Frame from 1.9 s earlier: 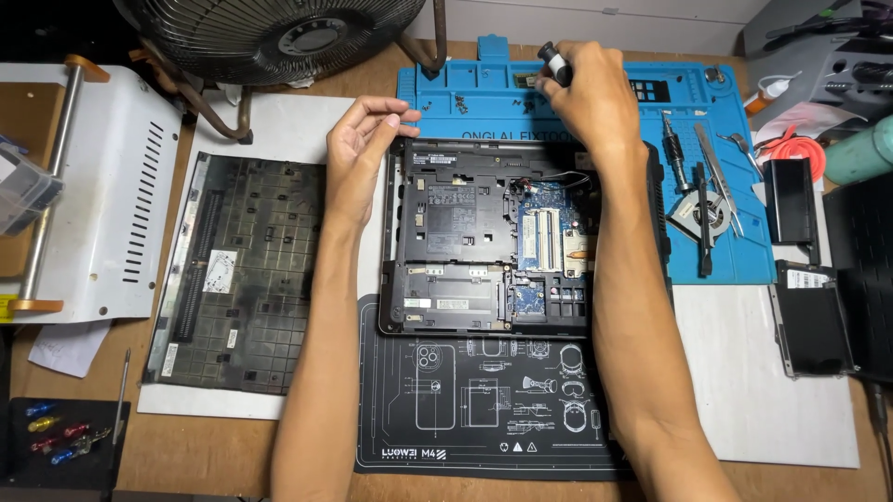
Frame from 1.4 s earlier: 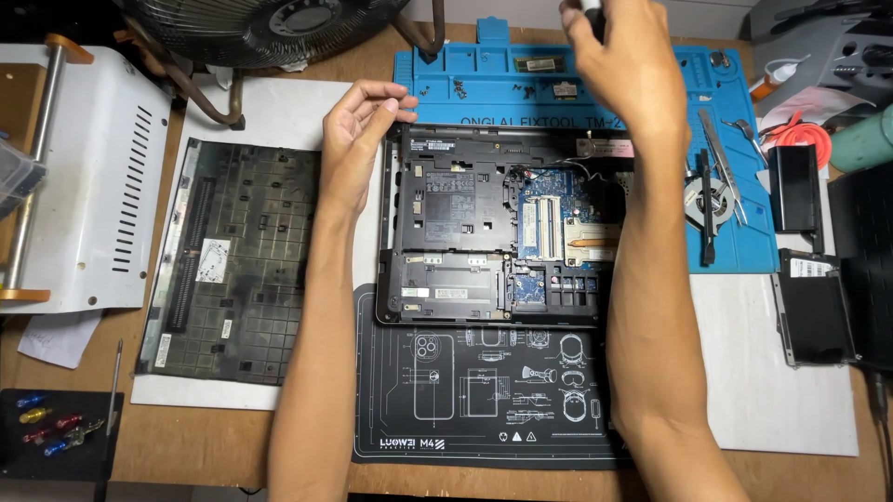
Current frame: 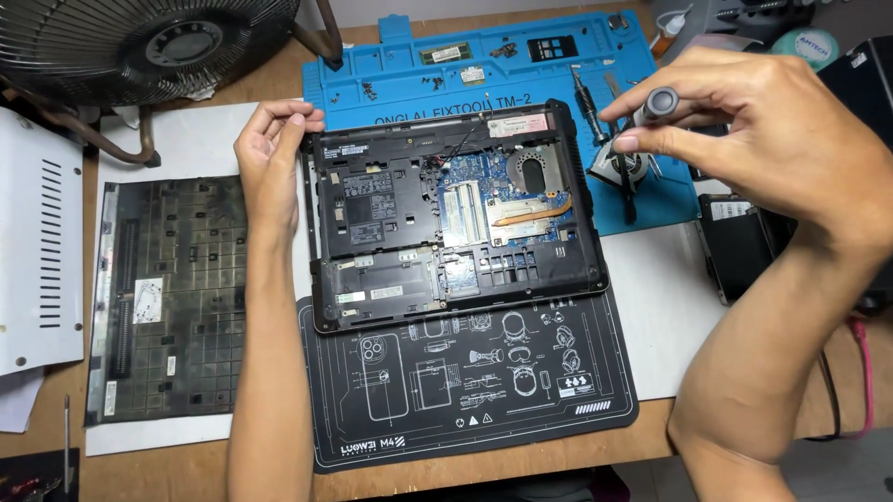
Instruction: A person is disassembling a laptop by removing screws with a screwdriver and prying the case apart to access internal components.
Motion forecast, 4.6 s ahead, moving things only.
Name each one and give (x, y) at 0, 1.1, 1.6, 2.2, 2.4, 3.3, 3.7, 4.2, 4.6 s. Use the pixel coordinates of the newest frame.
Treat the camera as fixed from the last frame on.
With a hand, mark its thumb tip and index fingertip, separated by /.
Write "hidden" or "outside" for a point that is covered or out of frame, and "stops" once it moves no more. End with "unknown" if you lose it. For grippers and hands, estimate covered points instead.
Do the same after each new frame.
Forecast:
black and white screwdriver: (643, 120) (638, 103) (621, 108) (633, 90) (635, 86) (615, 92) (609, 95) (616, 86) (622, 82)
right hand: (620, 146)/(603, 119) (626, 121)/(616, 100) (611, 130)/(597, 108) (620, 108)/(614, 85) (620, 103)/(614, 82) (601, 106)/(597, 89) (595, 111)/(590, 90) (598, 101)/(600, 80) (604, 98)/(606, 79)

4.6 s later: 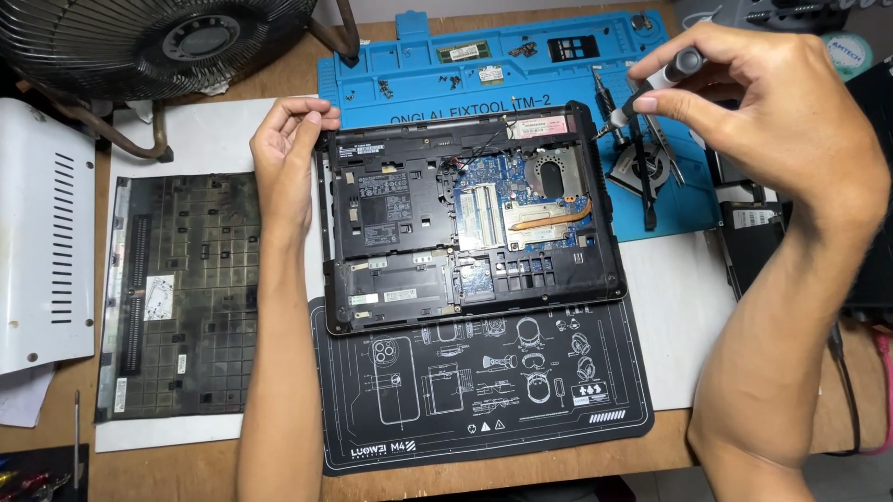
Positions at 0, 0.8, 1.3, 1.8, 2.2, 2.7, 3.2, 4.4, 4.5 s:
black and white screwdriver: (653, 86) (666, 70) (687, 84) (661, 66) (592, 124) (595, 121) (664, 105) (747, 86) (760, 86)
left hand: (318, 112)/(326, 106) (326, 120)/(338, 116) (320, 121)/(330, 126) (311, 114)/(299, 157) (317, 114)/(310, 149) (290, 105)/(295, 151) (260, 73)/(308, 117) (199, 76)/(287, 121) (192, 78)/(285, 124)
right hand: (634, 102)/(636, 83) (648, 81)/(659, 55) (693, 15)/(691, 22) (635, 75)/(669, 100) (567, 142)/(619, 158) (567, 152)/(604, 152) (607, 159)/(600, 113) (682, 107)/(665, 93) (693, 109)/(675, 90)

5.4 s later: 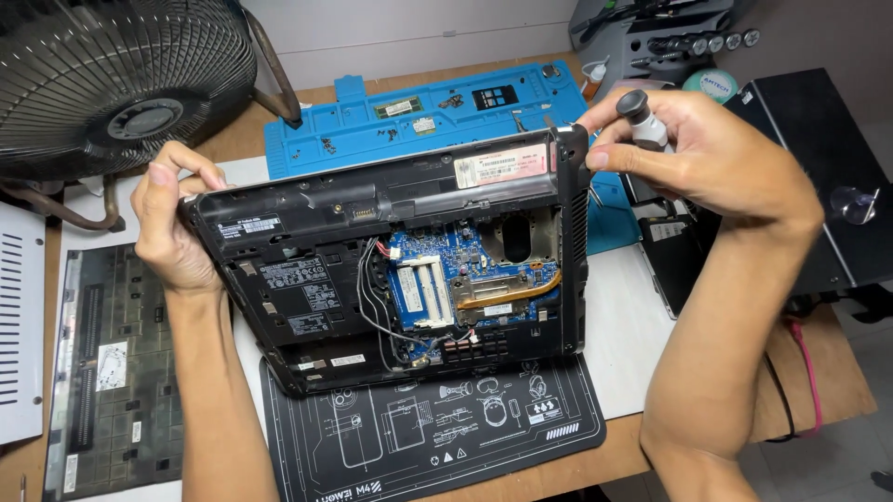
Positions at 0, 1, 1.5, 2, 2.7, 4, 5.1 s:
black and white screwdriver: (646, 130) (575, 120) (560, 130) (551, 134) (572, 129) (598, 127) (609, 127)
left hand: (161, 163)/(214, 190) (220, 147)/(234, 186) (252, 160)/(249, 186) (265, 165)/(260, 185) (239, 158)/(244, 176) (83, 159)/(226, 185) (268, 181)/(266, 210)
right hand: (595, 156)/(579, 132) (535, 143)/(528, 132) (527, 148)/(518, 143) (521, 153)/(514, 144) (535, 150)/(531, 132) (553, 152)/(543, 111) (567, 167)/(559, 112)

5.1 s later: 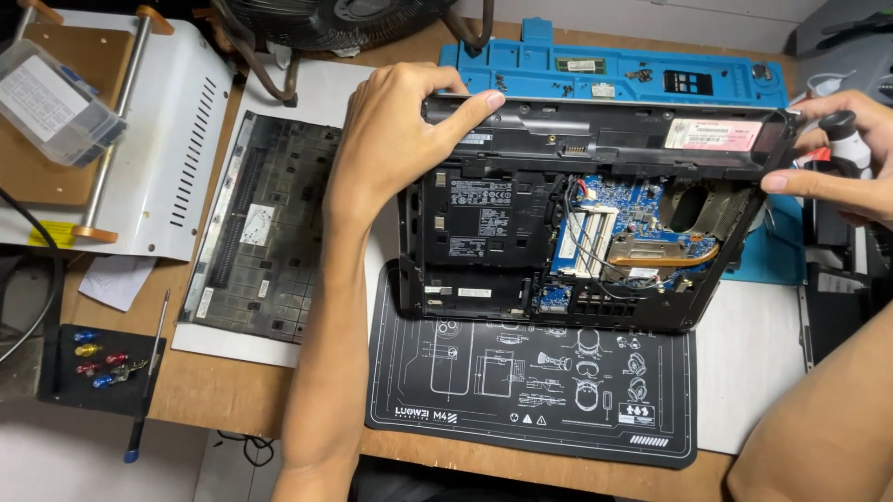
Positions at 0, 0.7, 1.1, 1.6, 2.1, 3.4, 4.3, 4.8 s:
HP laptop: (572, 213) (589, 232) (569, 220) (564, 224) (559, 290) hidden (575, 184) (563, 275)
black and white screwdriver: (847, 151) outside (717, 366) (644, 403) (712, 336) hidden (655, 154) (784, 237)
left hand: (502, 95)/(470, 126) (588, 138)/(524, 127) (623, 118)/(555, 122) (573, 91)/(518, 105) (462, 253)/(475, 257) (541, 259)/(551, 269) (475, 234)/(500, 195) (492, 303)/(509, 268)
right hand: (768, 181)/(784, 118) (887, 137)/outside (658, 356)/(637, 340) (611, 373)/(604, 330) (658, 310)/(646, 306) unknown

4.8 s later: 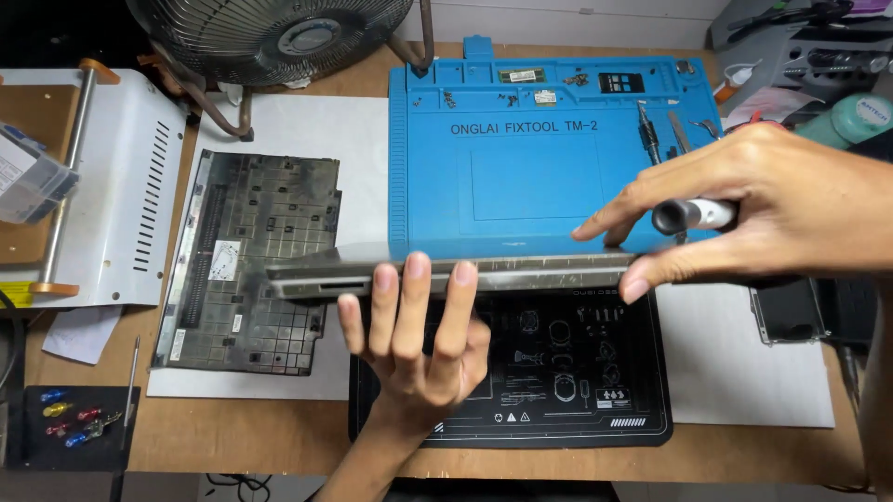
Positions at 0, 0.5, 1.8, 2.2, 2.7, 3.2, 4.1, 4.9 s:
HP laptop: (516, 272) (510, 312) (497, 246) (501, 260) (499, 277) (530, 240) (519, 196) (519, 184)
black and white screwdriver: (698, 215) (658, 303) (590, 32) (571, 68) (587, 107) (688, 117) (687, 94) (687, 94)
metal pry tool: (721, 142) (721, 142) (721, 142) (721, 142) (721, 142) (722, 142) (724, 141) (751, 127)
left hand: (455, 307)/(467, 272) (473, 374)/(465, 370) (471, 384)/(471, 388) (465, 342)/(476, 324) (481, 357)/(461, 313) (479, 274)/(470, 230) (517, 174)/(494, 127) (498, 160)/(518, 80)
right hand: (635, 301)/(575, 241) (612, 368)/(562, 313) (555, 48)/(589, 16) (520, 97)/(572, 100) (527, 132)/(555, 138) (650, 99)/(650, 78) (718, 149)/(729, 145) (755, 101)/(753, 102)

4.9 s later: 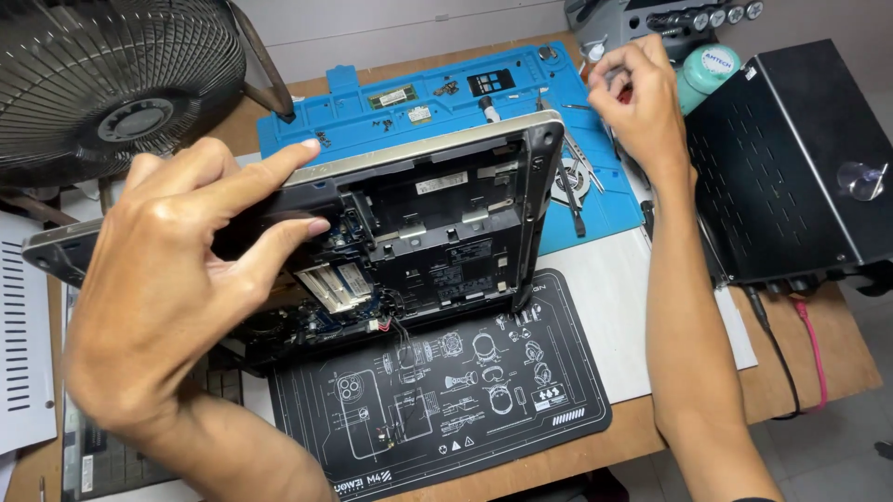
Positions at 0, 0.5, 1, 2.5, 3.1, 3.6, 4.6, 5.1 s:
HP laptop: (349, 244) (316, 236) (305, 242) (311, 245) (320, 243) (322, 241) (299, 248) (320, 244)
metal pry tool: (603, 107) (611, 66) (661, 8) (613, 115) (582, 36) (583, 30) (583, 139) hidden
left hand: (316, 227)/(311, 142) (299, 201)/(299, 137) (489, 165)/(440, 94) (521, 162)/(455, 100) (523, 160)/(450, 101) (514, 168)/(451, 80) (377, 172)/(421, 151) (412, 148)/(368, 140)
right hand: (601, 81)/(599, 83) (618, 61)/(615, 55) (643, 11)/(651, 9) (531, 94)/(544, 105) (530, 44)/(543, 52) outside/(586, 23) (592, 163)/(610, 146) (498, 129)/(496, 128)

